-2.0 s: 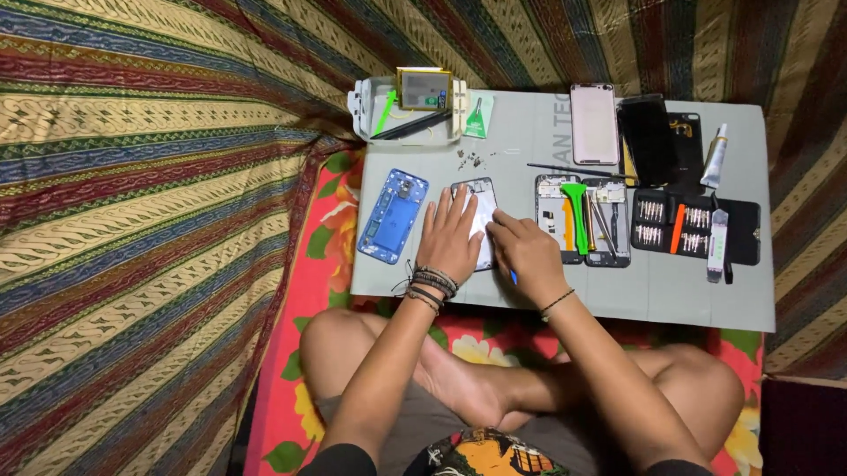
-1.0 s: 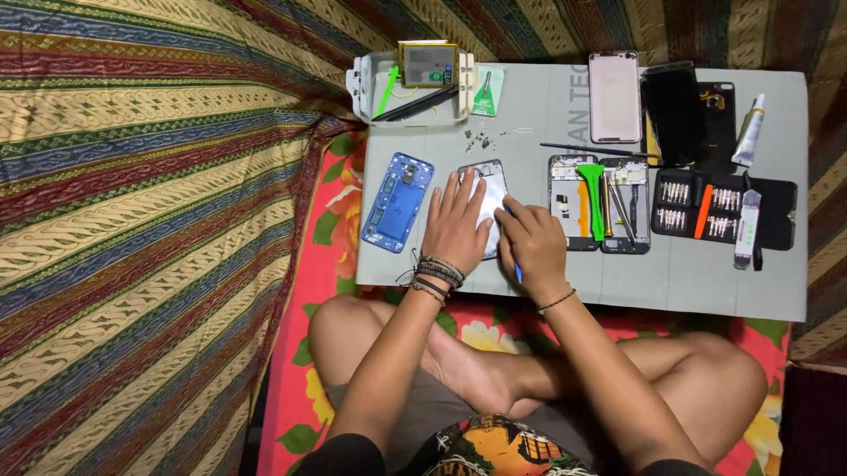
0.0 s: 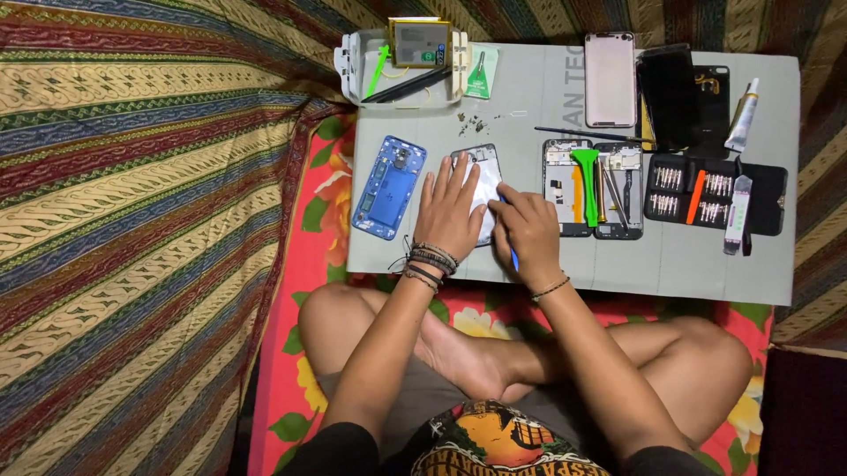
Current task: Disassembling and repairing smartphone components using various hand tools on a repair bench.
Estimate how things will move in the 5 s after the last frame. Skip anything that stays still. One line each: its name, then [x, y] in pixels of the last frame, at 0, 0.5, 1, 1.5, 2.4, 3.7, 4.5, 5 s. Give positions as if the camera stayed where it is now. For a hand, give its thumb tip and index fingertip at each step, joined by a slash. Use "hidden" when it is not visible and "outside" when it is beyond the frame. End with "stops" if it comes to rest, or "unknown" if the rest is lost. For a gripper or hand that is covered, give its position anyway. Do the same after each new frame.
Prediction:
blue plastic pry tool: [510, 238] [512, 243] [510, 239] [512, 235] [512, 232] [504, 203] stops
right hand: [500, 216]/[492, 204] [503, 219]/[496, 215] [503, 215]/[495, 210] [504, 218]/[500, 218] [503, 216]/[499, 214] [495, 195]/[488, 182] [493, 187]/[487, 180] [497, 188]/[491, 180]

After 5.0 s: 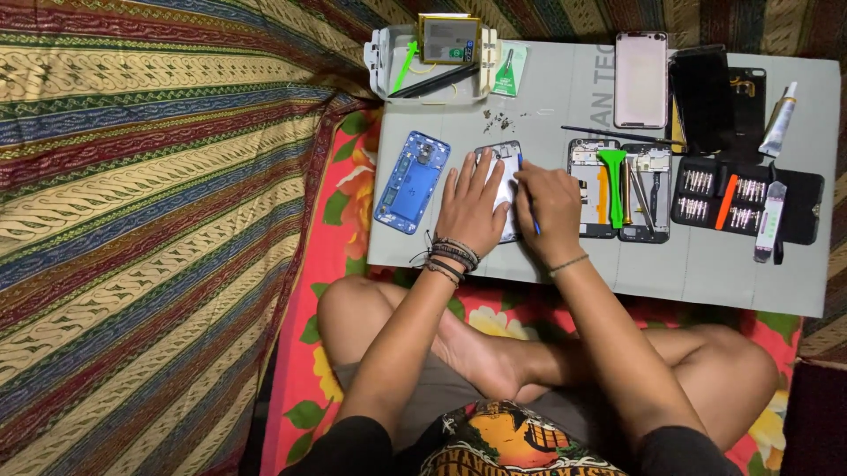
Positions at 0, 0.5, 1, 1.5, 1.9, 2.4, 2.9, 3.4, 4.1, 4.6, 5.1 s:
blue plastic pry tool: [529, 197] [530, 211] [530, 218] [531, 226] [526, 207] [525, 198] [528, 200] [536, 192] [541, 193] [544, 196] [536, 200]
right hand: [522, 186]/[516, 178] [522, 195]/[518, 187] [521, 205]/[519, 199] [524, 212]/[520, 205] [517, 202]/[512, 196] [516, 188]/[509, 183] [519, 191]/[516, 179] [524, 185]/[527, 163] [536, 177]/[531, 155] [540, 183]/[528, 174] [533, 191]/[521, 186]

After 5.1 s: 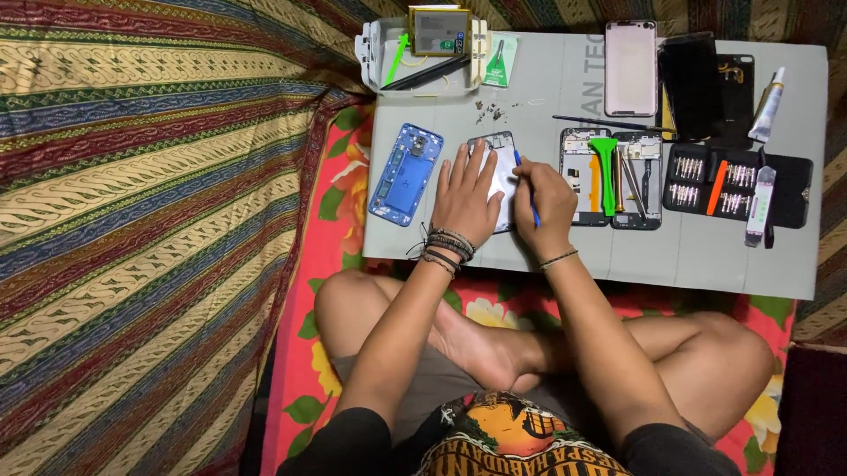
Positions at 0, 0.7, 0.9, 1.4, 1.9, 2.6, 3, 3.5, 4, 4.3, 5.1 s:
blue plastic pry tool: [528, 189] [521, 193] [520, 193] [517, 202] [520, 201] [533, 191] [537, 178] [538, 179] [535, 183] [527, 186] [523, 198]
right hand: [525, 180]/[513, 175] [518, 185]/[511, 178] [514, 186]/[508, 184] [509, 190]/[505, 189] [513, 193]/[507, 181] [524, 185]/[511, 178] [526, 174]/[514, 168] [523, 178]/[514, 172] [522, 180]/[513, 174] [517, 175]/[505, 168] [516, 192]/[508, 191]

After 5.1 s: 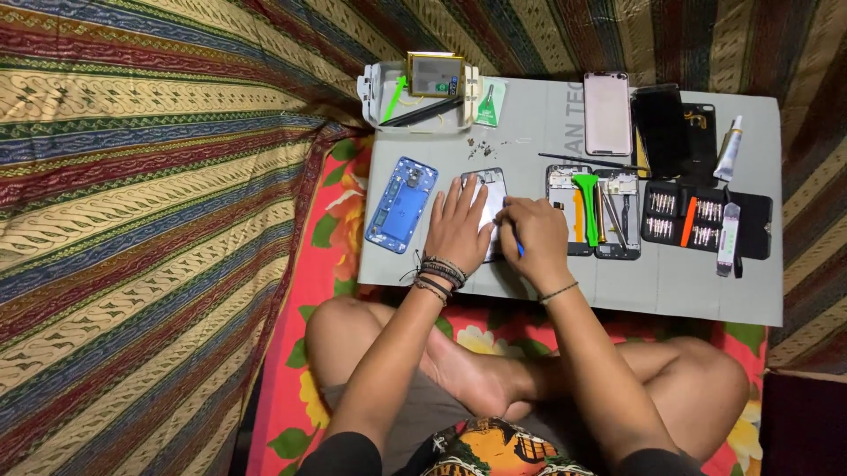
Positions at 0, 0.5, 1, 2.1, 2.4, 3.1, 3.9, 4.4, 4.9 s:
blue plastic pry tool: [513, 229] [514, 220] [518, 246] [508, 218] [512, 240] [516, 246] [513, 239] [508, 240] [513, 232]
right hand: [506, 223]/[499, 222] [508, 220]/[502, 212] [508, 226]/[498, 216] [500, 210]/[495, 200] [504, 233]/[500, 226] [506, 238]/[502, 233] [503, 228]/[501, 224] [496, 237]/[495, 219] [509, 231]/[503, 208]

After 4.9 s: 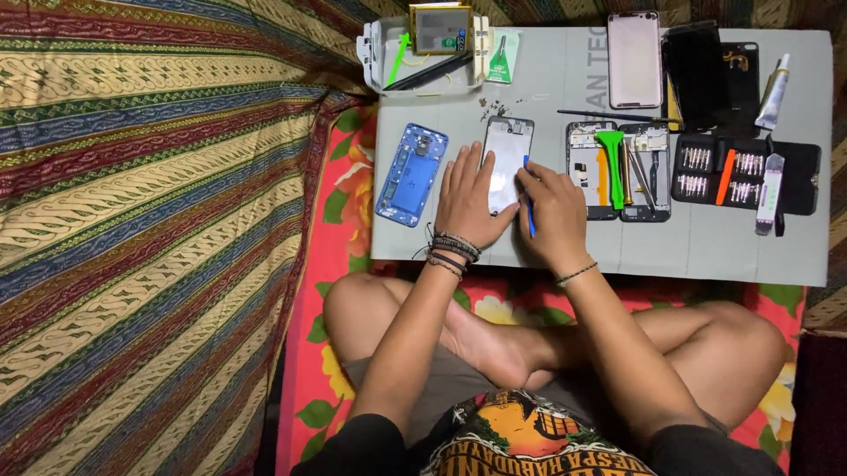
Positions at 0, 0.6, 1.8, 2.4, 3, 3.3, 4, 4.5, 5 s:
blue plastic pry tool: [529, 198] [528, 217] [525, 213] [519, 191] [534, 178] [535, 178] [533, 182] [524, 190] [542, 174]
left hand: [515, 206]/[491, 155] [512, 208]/[492, 153] [504, 204]/[471, 154] [508, 205]/[471, 152] [507, 206]/[473, 153] stops
right hand: [525, 198]/[518, 173] [511, 199]/[515, 184] [516, 209]/[507, 179] [509, 185]/[492, 177] [524, 173]/[509, 168] [528, 172]/[512, 167] [523, 176]/[508, 172] [512, 188]/[499, 183] [530, 167]/[516, 165]

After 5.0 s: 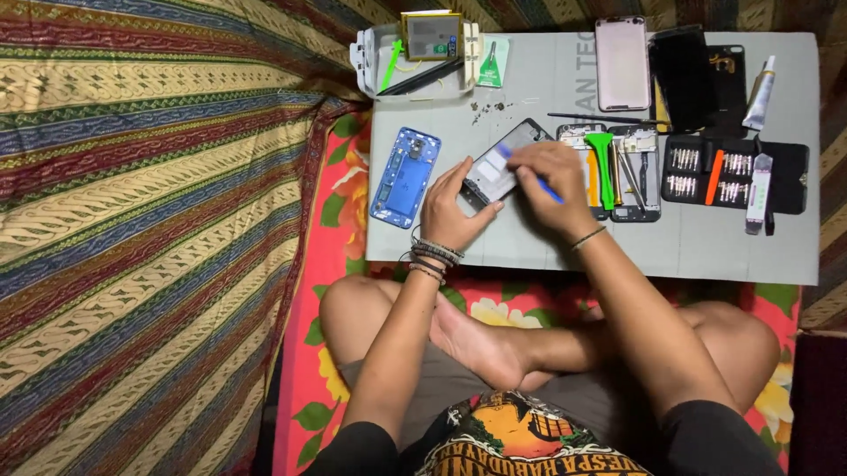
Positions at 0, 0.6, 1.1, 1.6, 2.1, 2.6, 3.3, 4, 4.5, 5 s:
blue plastic pry tool: [531, 175] [517, 191] [514, 199] [530, 182] [508, 188] stops
thin green plastic pry tool: [390, 66] [390, 66] [390, 66] [390, 66] [390, 66] [390, 66] [402, 49] [412, 46] [439, 101] [441, 140]
left hand: [501, 206]/[469, 157] [500, 205]/[470, 157] [497, 207]/[468, 157] [499, 207]/[469, 157] [495, 203]/[467, 163] [477, 198]/[462, 159] [409, 76]/[403, 83] [412, 57]/[406, 35] [452, 119]/[442, 110] [458, 151]/[446, 148]
right hand: [519, 167]/[506, 166] [505, 190]/[494, 183] [502, 195]/[487, 191] [521, 181]/[509, 171] [499, 186]/[492, 174] stops

